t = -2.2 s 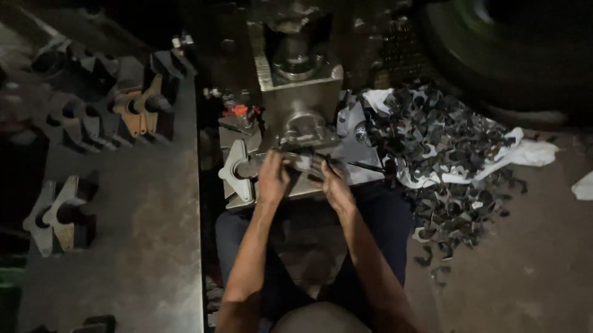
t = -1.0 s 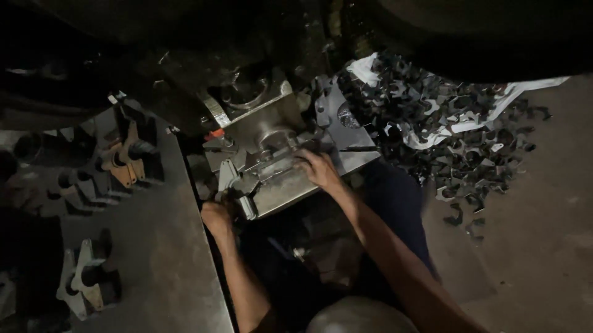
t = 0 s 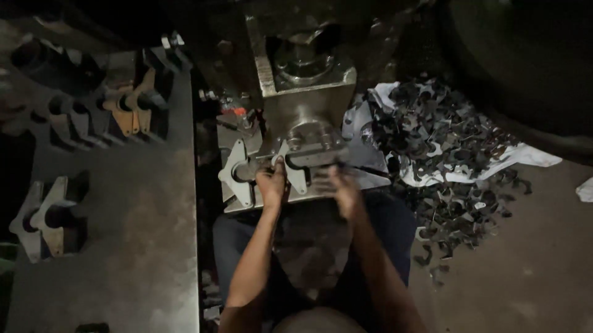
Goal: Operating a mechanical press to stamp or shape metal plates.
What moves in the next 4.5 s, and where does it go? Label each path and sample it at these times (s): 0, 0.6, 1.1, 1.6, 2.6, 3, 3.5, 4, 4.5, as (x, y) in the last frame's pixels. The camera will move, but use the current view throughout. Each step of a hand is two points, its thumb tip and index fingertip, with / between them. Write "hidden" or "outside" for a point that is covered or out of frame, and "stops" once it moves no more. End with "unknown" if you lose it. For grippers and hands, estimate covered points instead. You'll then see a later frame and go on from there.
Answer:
grey notched metal plate: (288, 169) (294, 168) (290, 162) (301, 218) (314, 231) (311, 224) (308, 204) (304, 203) (312, 174)
left hand: (280, 157)/(281, 169) (284, 186)/(274, 178) (286, 178)/(283, 167) (290, 225)/(291, 217) (297, 233)/(302, 226) (295, 224)/(299, 220) (291, 207)/(296, 201) (291, 193)/(289, 190) (312, 200)/(316, 194)
right hand: (337, 167)/(325, 170) (311, 163)/(306, 168) (323, 212)/(336, 209) (323, 215)/(321, 207) (318, 237)/(309, 228) (313, 238)/(303, 230) (317, 209)/(310, 201) (339, 205)/(325, 194) (324, 200)/(321, 188)

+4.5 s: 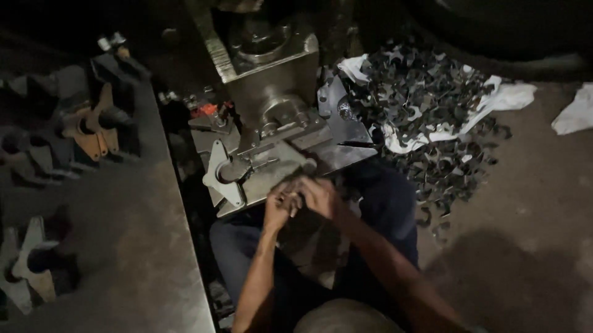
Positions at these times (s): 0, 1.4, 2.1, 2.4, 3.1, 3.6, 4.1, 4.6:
grey notched metal plate: (289, 166) (278, 153) hidden hidden hidden hidden hidden hidden
grey notched metal plate: (214, 177) (214, 177) (243, 183) (260, 166) (254, 168) (275, 159) (279, 149) (275, 151)
left hand: (295, 192)/(298, 185) (213, 188)/(196, 194) (236, 180)/(237, 189) (256, 161)/(262, 170) (261, 179)/(260, 182) (266, 163)/(261, 152) (266, 168)/(265, 166) (213, 188)/(193, 184)
right hand: (307, 189)/(301, 178) (298, 158)/(296, 143) (358, 116)/(338, 122) (282, 172)/(279, 183) (277, 164)/(282, 176) (296, 155)/(289, 162) (296, 165)/(290, 160) (294, 164)/(286, 155)

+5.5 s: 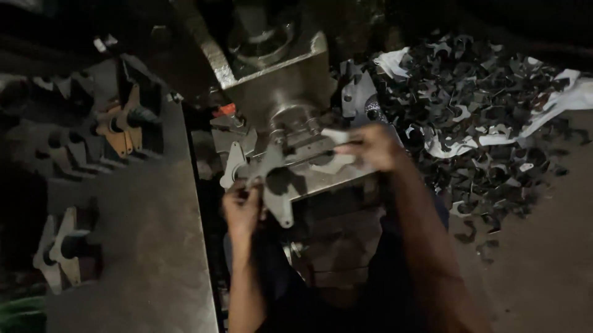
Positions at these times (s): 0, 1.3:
grey notched metal plate: (266, 180) (277, 159)
left hand: (257, 180)/(257, 191) (273, 173)/(267, 165)
right hand: (345, 144)/(347, 141) (297, 161)/(295, 166)

